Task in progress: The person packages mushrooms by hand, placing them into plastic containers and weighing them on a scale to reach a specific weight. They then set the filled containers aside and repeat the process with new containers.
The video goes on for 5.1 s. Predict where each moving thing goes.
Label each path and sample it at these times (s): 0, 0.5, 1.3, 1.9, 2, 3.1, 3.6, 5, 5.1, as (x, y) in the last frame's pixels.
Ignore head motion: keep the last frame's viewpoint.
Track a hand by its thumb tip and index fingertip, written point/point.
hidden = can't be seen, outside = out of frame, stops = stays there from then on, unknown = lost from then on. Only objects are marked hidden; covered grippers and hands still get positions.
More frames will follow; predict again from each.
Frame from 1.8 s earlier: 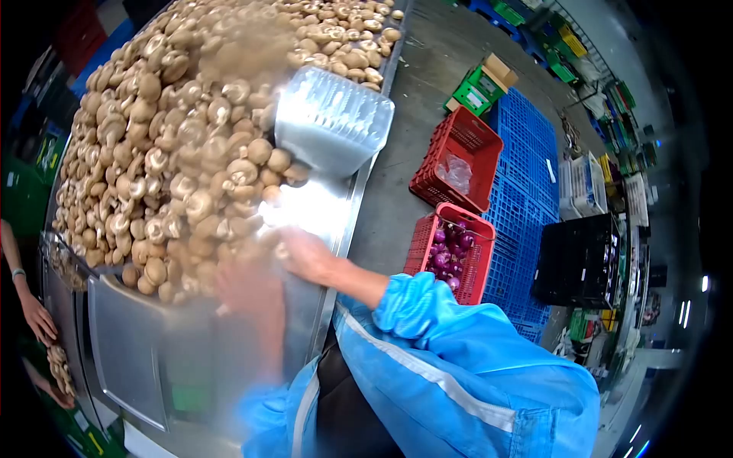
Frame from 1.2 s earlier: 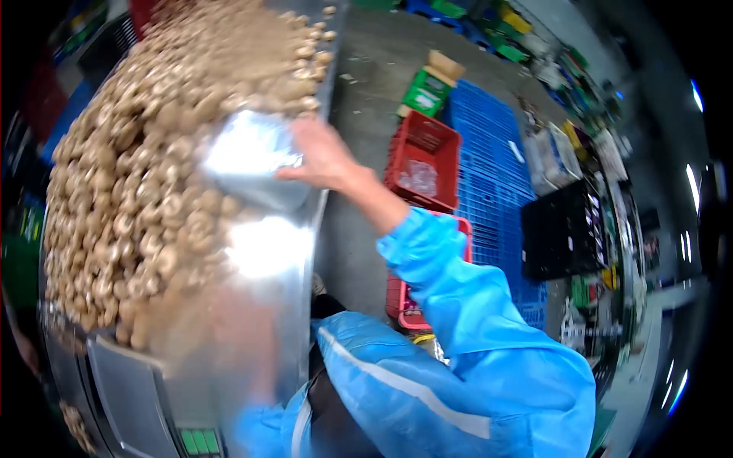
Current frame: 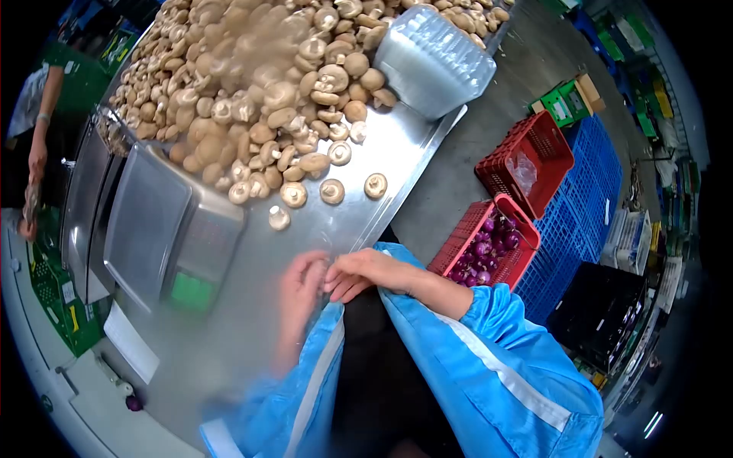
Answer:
clear plastic tray: (321, 261) (332, 255) (303, 148) (293, 163) (286, 165) (162, 219) (159, 210) (49, 211) (49, 211)
left hand: (323, 266)/(322, 256) (296, 279)/(290, 266) (259, 161)/(263, 155) (265, 196)/(261, 178) (259, 197)/(255, 181) (145, 260)/(135, 257) (165, 228)/(129, 210) (160, 295)/(157, 280) (187, 277)/(183, 264)
right hand: (335, 261)/(325, 280) (350, 264)/(345, 259) (328, 137)/(325, 137) (340, 165)/(339, 147) (335, 166)/(333, 146) (226, 160)/(213, 139) (171, 198)/(154, 175) (325, 151)/(314, 141) (351, 159)/(342, 145)

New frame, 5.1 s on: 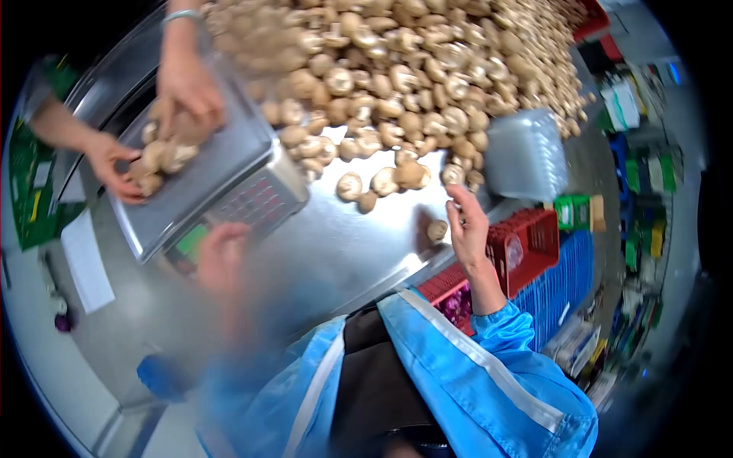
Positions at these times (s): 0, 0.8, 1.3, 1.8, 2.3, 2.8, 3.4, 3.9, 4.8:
clear plastic tray: hidden hidden hidden hidden (542, 154) (542, 154) (544, 151) (556, 196) (393, 193)
left hand: (231, 245)/(229, 226) (166, 148)/(168, 132) (81, 67)/(71, 56) (67, 95)/(64, 84) (376, 225)/(353, 178) (429, 203)/(429, 166) (454, 217)/(446, 169) (475, 209)/(468, 150) (366, 204)/(356, 193)
right hand: (448, 205)/(448, 190) (338, 228)/(338, 184) (327, 238)/(318, 226) (374, 223)/(376, 221) (468, 196)/(488, 186) (445, 191)/(455, 159) (533, 187)/(570, 164) (553, 221)/(581, 182) (439, 202)/(432, 191)

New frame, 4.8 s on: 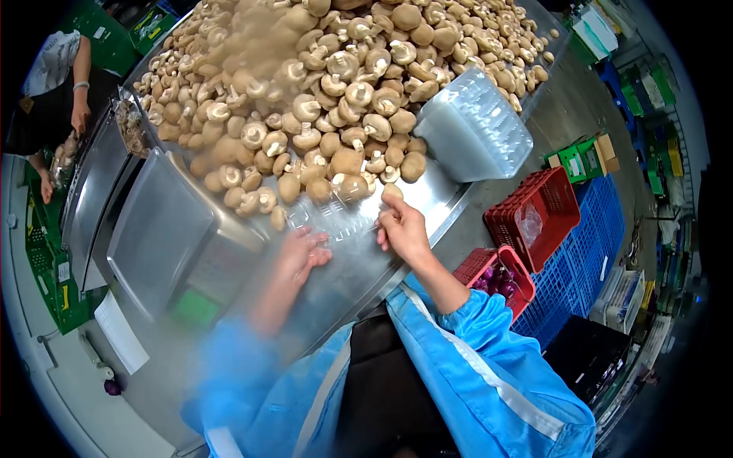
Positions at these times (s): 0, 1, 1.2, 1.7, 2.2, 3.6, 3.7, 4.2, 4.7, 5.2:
clear plastic tray: (338, 220) (332, 180) (321, 205) (306, 177) (316, 193) (76, 216) stops
left hand: (313, 239)/(308, 229) (297, 196)/(304, 190) (302, 235)/(302, 225) (277, 195)/(279, 183) (286, 229)/(276, 206) (147, 299)/(132, 288) (147, 299)/(132, 288) (222, 298)/(192, 285) (409, 253)/(419, 231) (355, 205)/(336, 174)
right hand: (382, 216)/(376, 205) (379, 195)/(368, 198) (374, 207)/(365, 202) (348, 172)/(340, 169) (364, 196)/(357, 181) (194, 221)/(188, 197) (194, 222)/(186, 198) (288, 227)/(275, 212) (432, 178)/(445, 167) (380, 166)/(405, 144)

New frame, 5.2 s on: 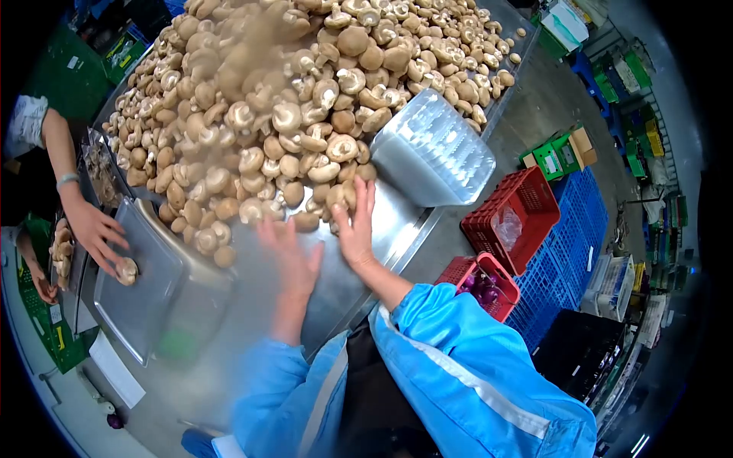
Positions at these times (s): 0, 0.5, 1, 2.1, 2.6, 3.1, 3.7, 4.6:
clear plastic tray: (444, 143) (444, 143) (444, 143) (444, 143) (443, 146) (406, 200) (317, 302) (295, 207)
left hand: (314, 244)/(290, 218) (331, 247)/(294, 212) (341, 259)/(306, 228) (91, 371)/(81, 364) (347, 306)/(331, 275) (335, 318)/(309, 286) (287, 324)/(288, 313) (264, 231)/(262, 218)
right hand: (334, 205)/(359, 178) (363, 196)/(380, 172) (357, 199)/(361, 189) (459, 174)/(482, 132) (452, 197)/(479, 136) (409, 266)/(424, 196) (356, 302)/(353, 285) (330, 204)/(323, 199)

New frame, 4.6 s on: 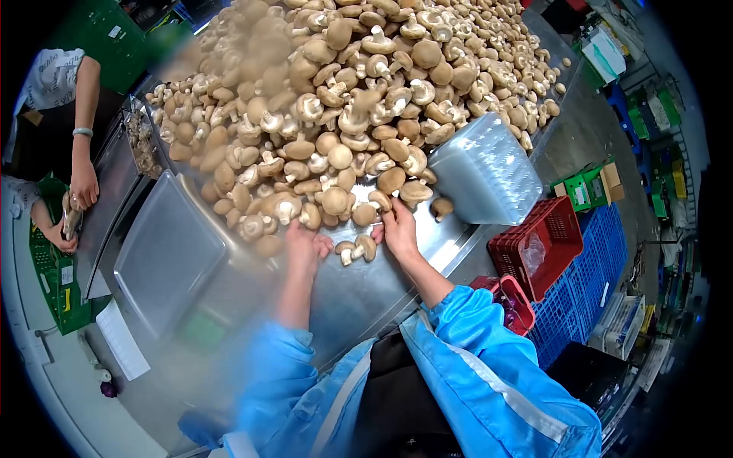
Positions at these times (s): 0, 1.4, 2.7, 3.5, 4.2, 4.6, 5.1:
clear plastic tray: (346, 206) (187, 254) (180, 255) (77, 230) stops
left hand: (314, 226)/(313, 212) (175, 295)/(166, 279) (168, 309)/(147, 292) (359, 269)/(352, 242) (328, 215)/(291, 191) (327, 251)/(288, 227) (327, 251)/(283, 220)
right hand: (384, 208)/(377, 202) (210, 246)/(202, 224) (359, 230)/(354, 205) (375, 258)/(376, 229) (411, 243)/(408, 222) (492, 197)/(523, 160) (493, 215)/(539, 176)

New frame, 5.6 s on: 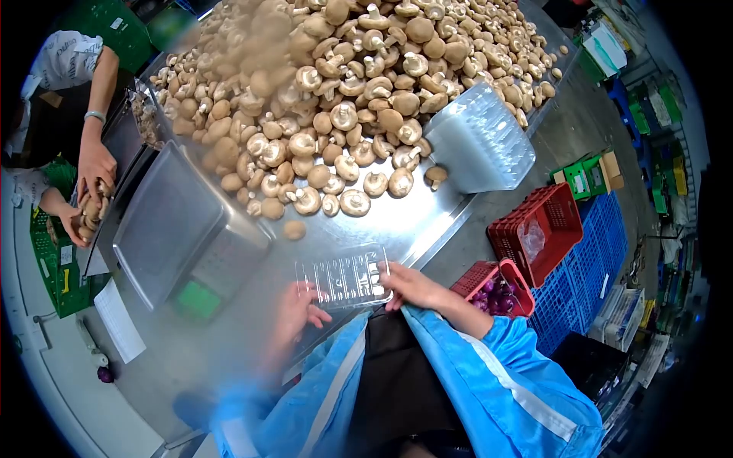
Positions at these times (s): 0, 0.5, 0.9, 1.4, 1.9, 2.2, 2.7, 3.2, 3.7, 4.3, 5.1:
clear plastic tray: (344, 278) (323, 165) (314, 162) (307, 183) (194, 215) (175, 226) stops
large brown mushroom: hidden hidden (354, 156) (360, 181) (233, 205) (199, 245) (176, 259) (178, 257) (142, 262) (128, 274) (128, 238)
small white-stemmed mushroom: hidden hidden hidden hidden hidden hidden hidden hidden hidden (156, 180) (165, 196)
small round mushroom: hidden hidden hidden hidden (215, 168) (194, 185) (177, 192) (185, 189) hidden hidden hidden
left hand: (312, 292)/(312, 285) (284, 182)/(292, 176) (279, 183)/(280, 168) (274, 225)/(261, 197) (179, 260)/(167, 237) (170, 269)/(160, 250) (153, 296)/(128, 287) (192, 260)/(167, 248) (159, 273)/(130, 265) (120, 290)/(120, 272) (124, 251)/(121, 236)
right hand: (381, 275)/(379, 267) (360, 176)/(353, 180) (351, 170)/(345, 172) (360, 198)/(347, 185) (236, 214)/(226, 194) (210, 221)/(206, 195) (220, 211)/(212, 187) (187, 187)/(187, 168) (163, 188)/(156, 172) (161, 168)/(157, 163) (180, 202)/(167, 185)

